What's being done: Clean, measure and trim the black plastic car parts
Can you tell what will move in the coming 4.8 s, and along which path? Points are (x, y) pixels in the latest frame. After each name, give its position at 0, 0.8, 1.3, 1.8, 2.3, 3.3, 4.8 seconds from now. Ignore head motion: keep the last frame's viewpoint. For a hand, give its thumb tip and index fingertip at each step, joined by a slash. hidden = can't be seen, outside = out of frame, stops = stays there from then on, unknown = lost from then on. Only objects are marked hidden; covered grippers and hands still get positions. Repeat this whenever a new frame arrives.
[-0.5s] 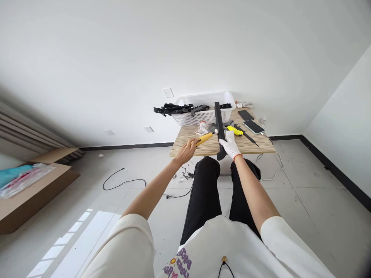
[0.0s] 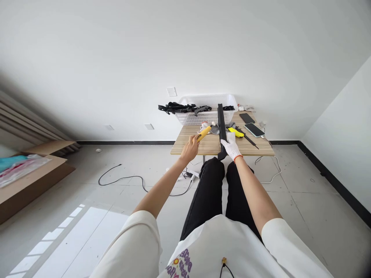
long black plastic car part: (222, 130) (221, 128) (220, 128) (220, 129) (218, 128) (222, 128) (209, 118)
yellow rotary tool: (203, 134) (213, 109) (211, 113) (210, 112) (208, 113) (211, 136) (207, 135)
left hand: (198, 143)/(198, 135) (210, 118)/(209, 111) (208, 121)/(208, 114) (207, 121)/(207, 114) (205, 121)/(205, 115) (204, 145)/(205, 137) (201, 146)/(201, 137)
right hand: (221, 140)/(221, 145) (220, 142)/(224, 138) (219, 147)/(225, 136) (218, 146)/(223, 141) (214, 154)/(224, 141) (223, 150)/(231, 150) (216, 127)/(216, 131)

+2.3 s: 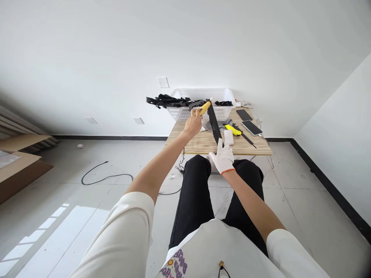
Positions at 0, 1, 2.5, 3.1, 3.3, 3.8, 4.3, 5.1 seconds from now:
long black plastic car part: (214, 125) (219, 125) (205, 114) (219, 119) (219, 119) (220, 118) (223, 120) (228, 104)
yellow rotary tool: (204, 109) (207, 134) (203, 135) (207, 139) (208, 141) (206, 141) (200, 132) (182, 133)
left hand: (201, 118)/(201, 110) (199, 145)/(200, 135) (196, 146)/(197, 136) (197, 148)/(200, 139) (198, 150)/(202, 141) (197, 150)/(200, 141) (194, 140)/(195, 133) (180, 139)/(178, 135)
right hand: (210, 153)/(221, 139) (219, 149)/(228, 149) (213, 125)/(213, 129) (218, 144)/(224, 133) (218, 143)/(222, 132) (219, 143)/(221, 139) (221, 142)/(223, 141) (222, 137)/(224, 140)

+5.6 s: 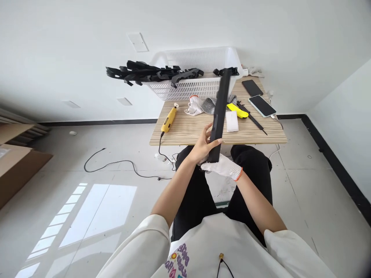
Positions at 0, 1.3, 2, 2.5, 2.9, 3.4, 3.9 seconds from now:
long black plastic car part: (219, 117) (211, 126) (204, 125) (202, 133) (210, 107) (208, 103) (217, 92)
gray cloth: (209, 106) (209, 106) (217, 105) (222, 63) (203, 127) (206, 133) (219, 135)
small flat white box: (232, 121) (241, 104) (246, 91) stops
left hand: (223, 140)/(218, 125) (206, 134)/(213, 143) (199, 135)/(208, 141) (197, 136)/(207, 144) (219, 152)/(214, 150) (216, 147)/(211, 154) (214, 150)/(216, 149)
right hand: (198, 168)/(199, 162) (237, 111)/(249, 103) (208, 98)/(212, 101) (229, 48)/(223, 54) (199, 143)/(197, 134) (213, 119)/(212, 103) (206, 112)/(202, 116)

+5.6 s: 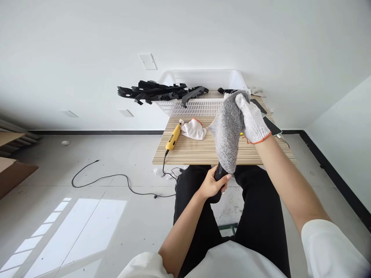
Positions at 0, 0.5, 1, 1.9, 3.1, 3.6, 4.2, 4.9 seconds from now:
long black plastic car part: (220, 171) (222, 174) (235, 180) (234, 180) (219, 138) (221, 146) (229, 150) (231, 142)
gray cloth: (228, 133) (232, 140) (249, 150) hidden (217, 159) (219, 165) (218, 171) (220, 164)
left hand: (232, 175)/(225, 175) (233, 177)/(227, 178) (245, 186)/(240, 185) (246, 177)/(241, 178) (234, 172)/(232, 179) (236, 174)/(233, 181) unknown
right hand: (238, 94)/(226, 99) (247, 109)/(238, 97) (274, 122)/(264, 107) unknown

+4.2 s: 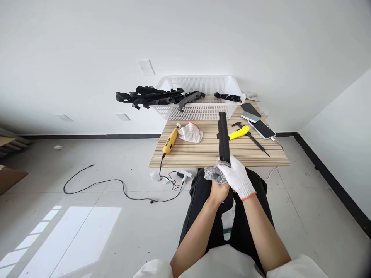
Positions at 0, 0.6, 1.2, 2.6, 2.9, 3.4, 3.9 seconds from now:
long black plastic car part: (224, 153) (226, 145) (230, 148) (220, 159) (209, 142) (215, 150) (209, 155)
gray cloth: (214, 173) (216, 167) (218, 166) (208, 130) (203, 159) (205, 169) (204, 174)
right hand: (218, 162)/(220, 158) (221, 152)/(223, 148) (224, 153)/(228, 144) (218, 115)/(217, 117) (208, 145)/(213, 141) (208, 157)/(214, 154) (214, 163)/(215, 155)

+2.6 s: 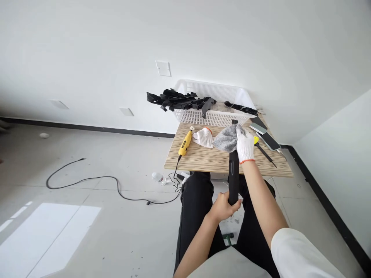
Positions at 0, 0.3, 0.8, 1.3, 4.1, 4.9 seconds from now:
long black plastic car part: (234, 166) (226, 149) (231, 157) (226, 161) (229, 140) (227, 139)
gray cloth: (226, 138) (219, 165) (222, 175) (222, 179) (231, 172) (230, 172)
left hand: (243, 201)/(235, 204) (243, 201)/(237, 202) (238, 207)/(235, 205) (230, 188)/(236, 207) (233, 190)/(230, 203) (232, 191)/(230, 205)
right hand: (238, 126)/(234, 127) (227, 152)/(229, 149) (227, 164)/(230, 160) (232, 169)/(232, 162) unknown

